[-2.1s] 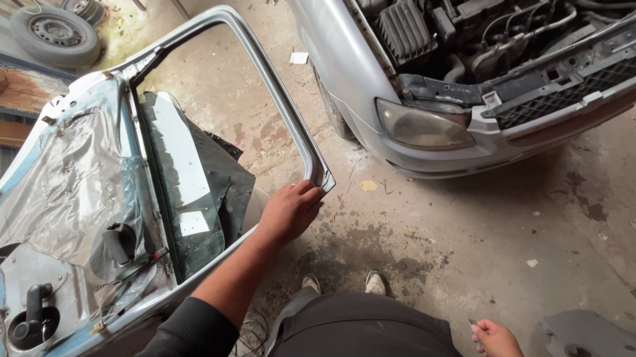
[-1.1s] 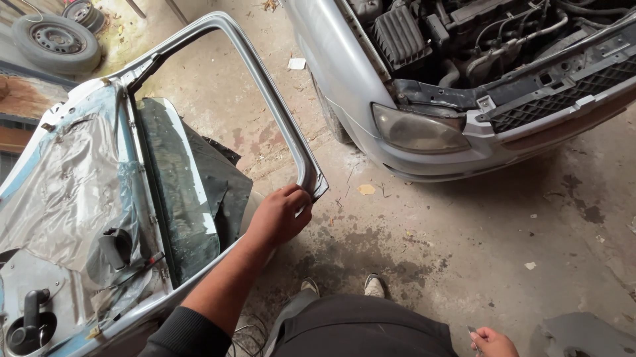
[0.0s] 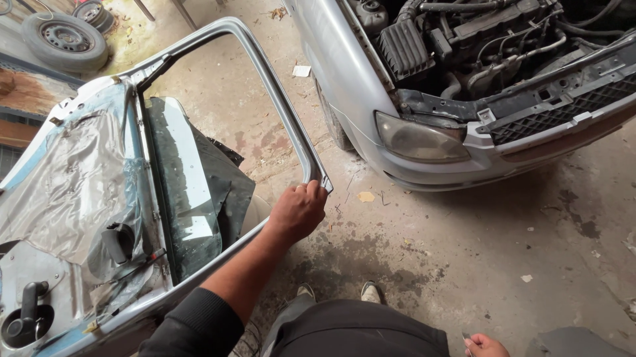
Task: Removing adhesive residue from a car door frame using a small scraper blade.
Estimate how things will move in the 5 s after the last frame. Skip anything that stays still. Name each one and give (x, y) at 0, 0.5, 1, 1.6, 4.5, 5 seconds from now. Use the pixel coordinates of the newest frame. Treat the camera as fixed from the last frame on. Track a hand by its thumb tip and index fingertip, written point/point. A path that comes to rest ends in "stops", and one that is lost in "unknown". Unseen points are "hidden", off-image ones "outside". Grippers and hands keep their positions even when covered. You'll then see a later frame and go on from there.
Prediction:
left hand: (320, 198)/(314, 194) (312, 203)/(312, 195) (318, 201)/(315, 195) (305, 208)/(304, 197) (265, 273)/(269, 266) (215, 337)/(218, 329)

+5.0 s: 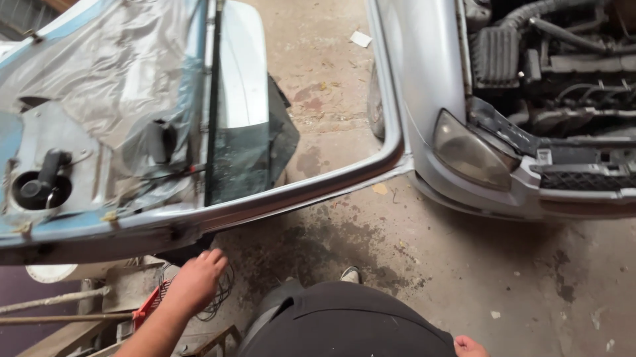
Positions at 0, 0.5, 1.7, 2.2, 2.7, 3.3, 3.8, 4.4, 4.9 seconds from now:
small metal scraper blade: hidden hidden (407, 283) (429, 168) (427, 167) (426, 169) (401, 177) (426, 167) (412, 174)
left hand: (216, 275)/(221, 268) (201, 337)/(207, 336) (258, 332)/(254, 330) unknown

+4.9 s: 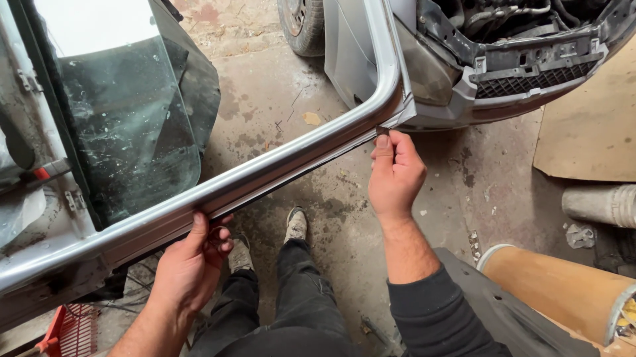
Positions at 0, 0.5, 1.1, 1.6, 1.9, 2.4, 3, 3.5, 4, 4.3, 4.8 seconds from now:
small metal scraper blade: (383, 132) (323, 163) (399, 124) (372, 136) (351, 146) (297, 174) (347, 240) (371, 272) stops
left hand: (195, 215)/(220, 219) (196, 214)/(222, 219) (201, 213)/(222, 216) (200, 211)/(220, 210) (200, 211)/(221, 209) (197, 211)/(219, 211) (273, 242)/(274, 243) (396, 137)/(402, 121) (384, 141)/(402, 122) (382, 140)/(400, 123) (403, 130)/(399, 116)
right hand: (383, 139)/(379, 139) (324, 168)/(322, 175) (400, 132)/(394, 137) (371, 143)/(368, 144) (350, 154)/(346, 157) (299, 180)/(295, 193) (346, 214)/(343, 215) (377, 277)/(374, 273) stops

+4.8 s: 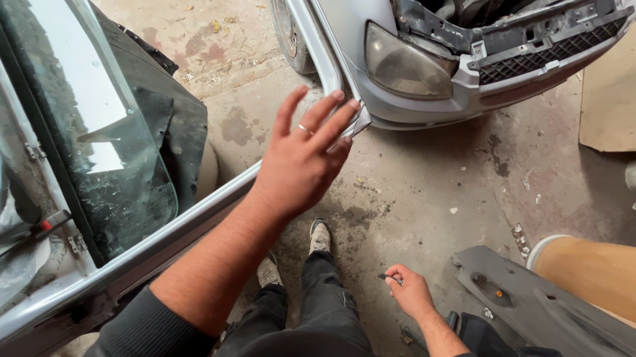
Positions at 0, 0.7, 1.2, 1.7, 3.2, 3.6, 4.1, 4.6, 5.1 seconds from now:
small metal scraper blade: (384, 277) (383, 276) (371, 270) (374, 275) (376, 277) (375, 277) (370, 277) (375, 278) (376, 278)
left hand: (350, 146)/(344, 134) (286, 203)/(294, 177) (332, 179)/(335, 161) (335, 158)/(335, 147) (324, 149)/(313, 146) (272, 218)/(264, 201) (322, 184)/(322, 164) (320, 171)/(322, 158) (320, 169)/(322, 159)
right hand: (390, 283)/(387, 278) (391, 283)/(387, 279) (379, 276)/(375, 272) (381, 281)/(378, 278) (383, 283)/(380, 279) (383, 283)/(380, 280) (379, 283)/(376, 278) (383, 284)/(380, 280) (384, 284)/(380, 281)

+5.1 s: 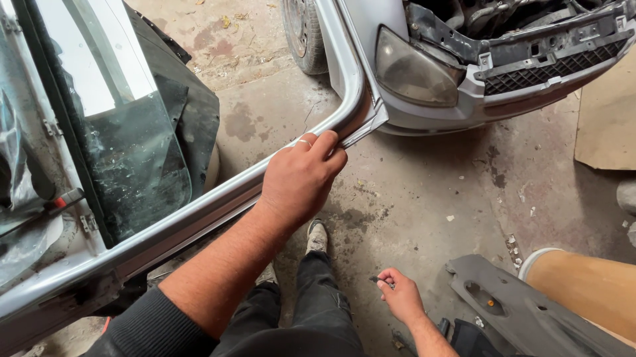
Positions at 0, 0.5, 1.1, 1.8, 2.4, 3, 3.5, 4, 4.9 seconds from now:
small metal scraper blade: (375, 280) (374, 282) (366, 259) (333, 152) (329, 164) (334, 155) (333, 157) (333, 160) (337, 176)
left hand: (331, 164)/(334, 154) (329, 159)/(331, 150) (320, 159)/(308, 164) (298, 154)/(293, 168) (299, 180)/(295, 161) (292, 159)/(296, 160) (296, 181)/(301, 152) (291, 165)/(298, 154) (300, 167)/(300, 169)
right hand: (383, 285)/(379, 283) (381, 289)/(379, 284) (372, 266)/(369, 260) (339, 159)/(343, 153) (335, 169)/(339, 163) (339, 163)/(344, 158) (339, 165)/(344, 161) (338, 167)/(342, 162) (343, 182)/(347, 178)

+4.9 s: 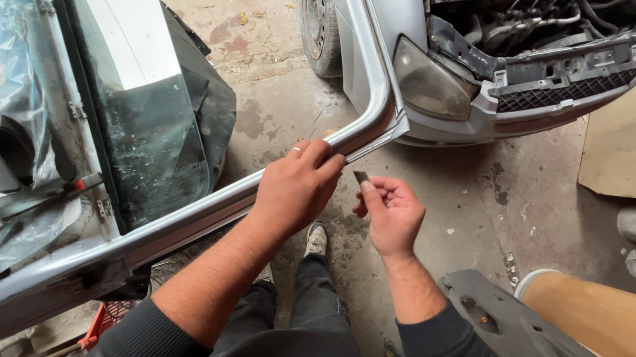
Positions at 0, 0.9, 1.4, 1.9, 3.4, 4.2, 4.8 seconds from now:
small metal scraper blade: (361, 178) (348, 169) (370, 190) (365, 220) (366, 150) (349, 158) (340, 162)
left hand: (329, 166)/(330, 168) (331, 166)/(335, 165) (332, 168)/(331, 169) (317, 180)/(317, 175) (161, 267)/(178, 266) (143, 269)/(170, 269) (138, 269)/(165, 270)
right hand: (367, 185)/(370, 181) (352, 175)/(355, 172) (375, 198)/(378, 194) (370, 226)/(373, 222) (366, 159)/(371, 156) (349, 163)/(354, 161) (341, 171)/(345, 165)

